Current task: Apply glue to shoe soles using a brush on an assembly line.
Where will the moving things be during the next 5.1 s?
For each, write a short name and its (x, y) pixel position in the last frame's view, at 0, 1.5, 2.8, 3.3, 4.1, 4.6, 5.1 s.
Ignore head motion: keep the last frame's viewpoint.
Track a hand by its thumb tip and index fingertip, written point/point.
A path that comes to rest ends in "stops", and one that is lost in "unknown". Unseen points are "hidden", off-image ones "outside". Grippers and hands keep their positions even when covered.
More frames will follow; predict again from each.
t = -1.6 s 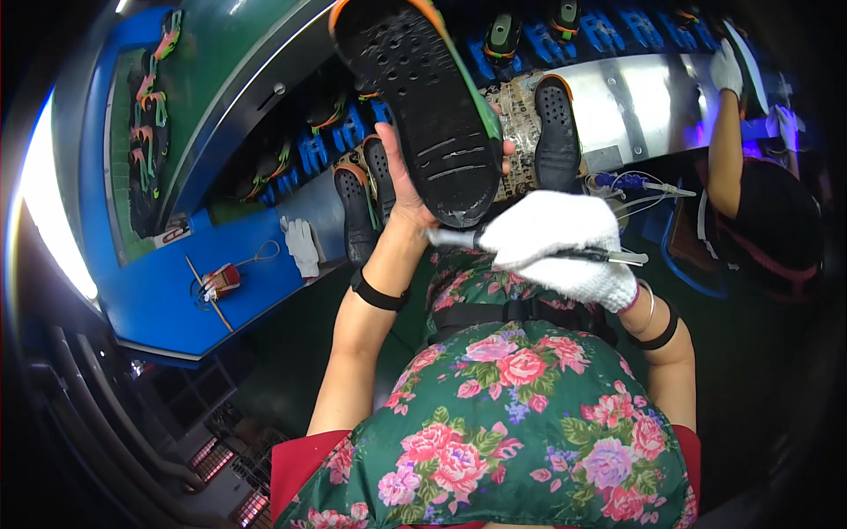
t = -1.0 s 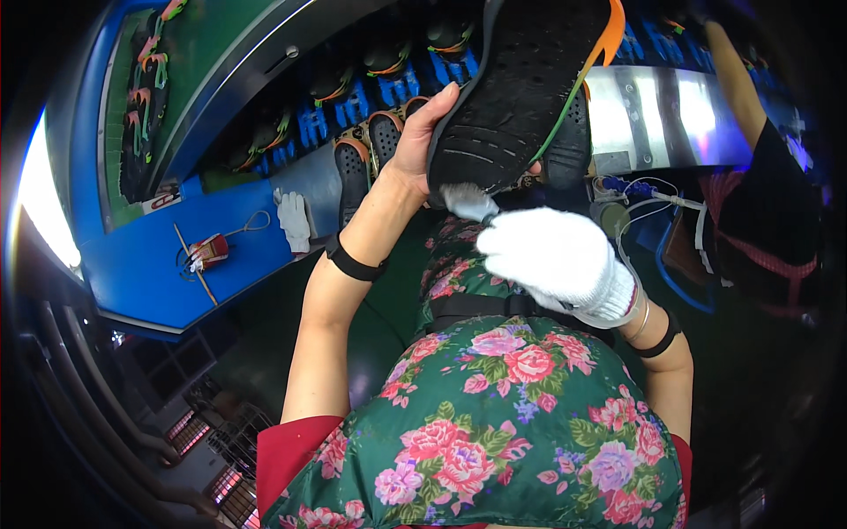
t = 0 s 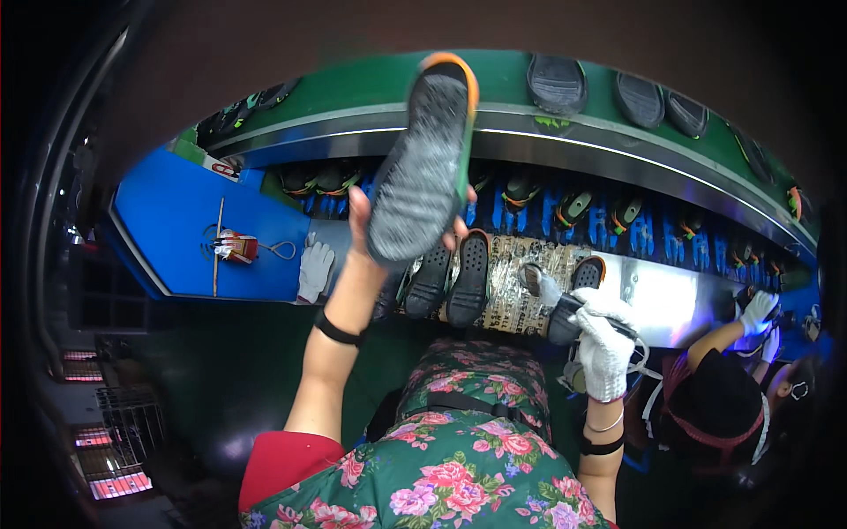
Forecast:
glue brush with feed tube: (559, 295) (565, 316) (569, 258) (539, 276) (540, 284) (512, 325) (524, 328)
black sole with orange and green trim: (423, 165) (366, 60) stops
black sole with orange and green trim: (557, 79) (482, 327) (555, 296) (529, 284) (527, 279) (521, 275) (526, 267)
left hand: (344, 177)/(453, 159) (483, 234)/(498, 240) (499, 261)/(568, 273) (470, 252)/(542, 254) (458, 242)/(541, 264) (453, 234)/(539, 271) (460, 230)/(536, 248)
right hand: (579, 320)/(587, 307) (583, 335)/(591, 321) (555, 317)/(557, 292) (549, 315)/(550, 298) (534, 333)/(530, 317) (521, 358)/(517, 344) (517, 367)/(516, 355)

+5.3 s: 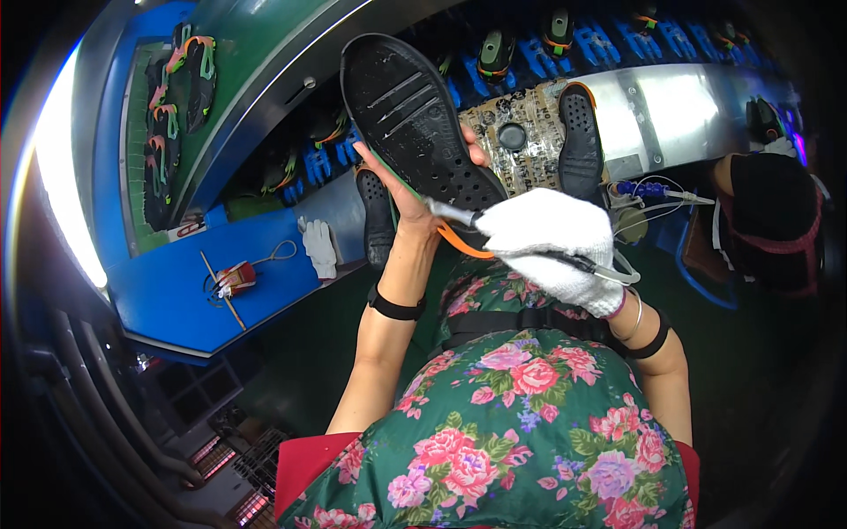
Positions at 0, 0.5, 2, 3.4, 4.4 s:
glue brush with feed tube: (476, 220) (489, 224) (502, 222) (515, 247) (527, 176)
black sole with orange and green trim: (421, 143) (412, 134) (441, 116) (508, 160) (475, 164)
left hand: (346, 150)/(448, 112) (331, 154)/(445, 110) (344, 125)/(468, 85) (441, 99)/(529, 137) (417, 179)/(469, 146)
right hand: (502, 258)/(493, 248) (515, 262)/(499, 249) (531, 249)/(530, 240) (548, 269)/(542, 262) (547, 220)/(539, 203)

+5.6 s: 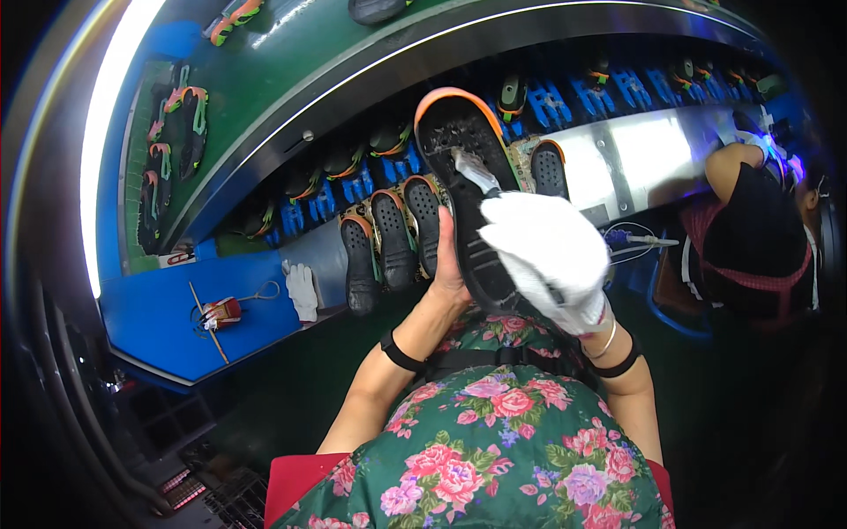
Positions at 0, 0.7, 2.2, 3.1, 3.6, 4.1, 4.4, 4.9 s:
glue brush with feed tube: (495, 193) (479, 225) (476, 290) (499, 160) (507, 202) (505, 217) (513, 218) (532, 213)
black sole with orange and green trim: (476, 198) (444, 164) (500, 165) (478, 199) (240, 144) (216, 126) (205, 117) (205, 117)
black sole with orange and green trim: (379, 8) (379, 8) (379, 8) (379, 8) (379, 8) (345, 29) (322, 47) (371, 261)
left hand: (435, 204)/(508, 195) (398, 173)/(485, 138) (438, 167)/(508, 162) (436, 199)/(493, 192) (189, 181)/(243, 108) (332, 60)/(319, 50) (317, 84)/(305, 78) (299, 217)/(307, 207)
right hand: (509, 253)/(491, 232) (500, 273)/(486, 263) (499, 328)/(480, 319) (519, 207)/(504, 196) (524, 215)/(522, 197) (516, 230)/(509, 213) (527, 216)/(523, 199) (520, 193)/(510, 168)

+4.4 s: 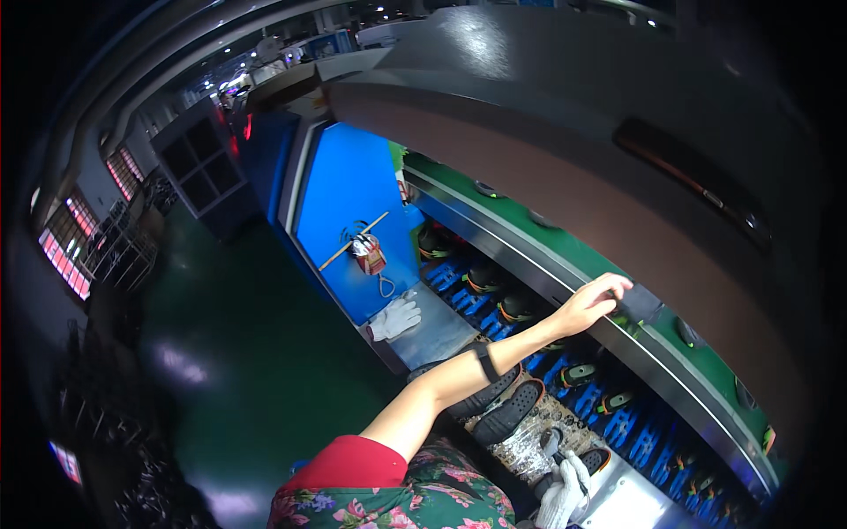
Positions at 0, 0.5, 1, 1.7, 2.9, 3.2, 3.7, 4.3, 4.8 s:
glue brush with feed tube: (560, 459) (588, 468) (570, 456) (591, 426) (589, 430) (574, 438) (554, 450) (540, 465) (550, 466)
black sole with orange and green trim: (639, 303) (509, 396) (517, 467) (547, 446) (561, 431) (569, 430) (563, 426) (573, 418) (581, 411)
left hand: (617, 310)/(617, 300) (520, 331)/(526, 331) (516, 423)/(548, 455) (521, 401)/(562, 428) (529, 391)/(571, 432) (535, 383)/(579, 434) (540, 375)/(577, 425) (544, 369)/(587, 413) (542, 361)/(593, 410)
right hand: (567, 466)/(575, 457) (597, 455)/(607, 442) (576, 467)/(586, 452) (576, 461)/(586, 449) (563, 466)/(578, 449) (550, 468)/(560, 452) (533, 484)/(546, 469) (528, 491)/(539, 483) (539, 489)/(545, 486)

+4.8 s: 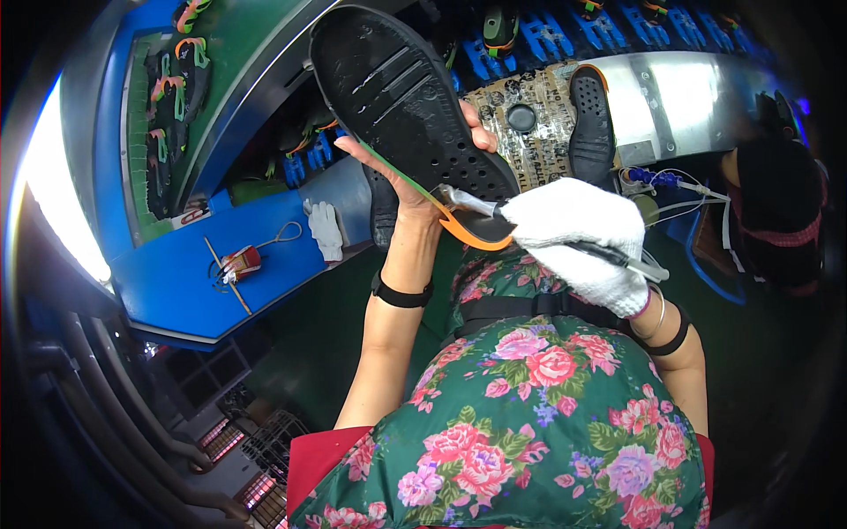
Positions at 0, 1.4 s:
black sole with orange and green trim: (408, 128) (415, 109)
right hand: (526, 247)/(524, 240) (517, 261)/(506, 251)

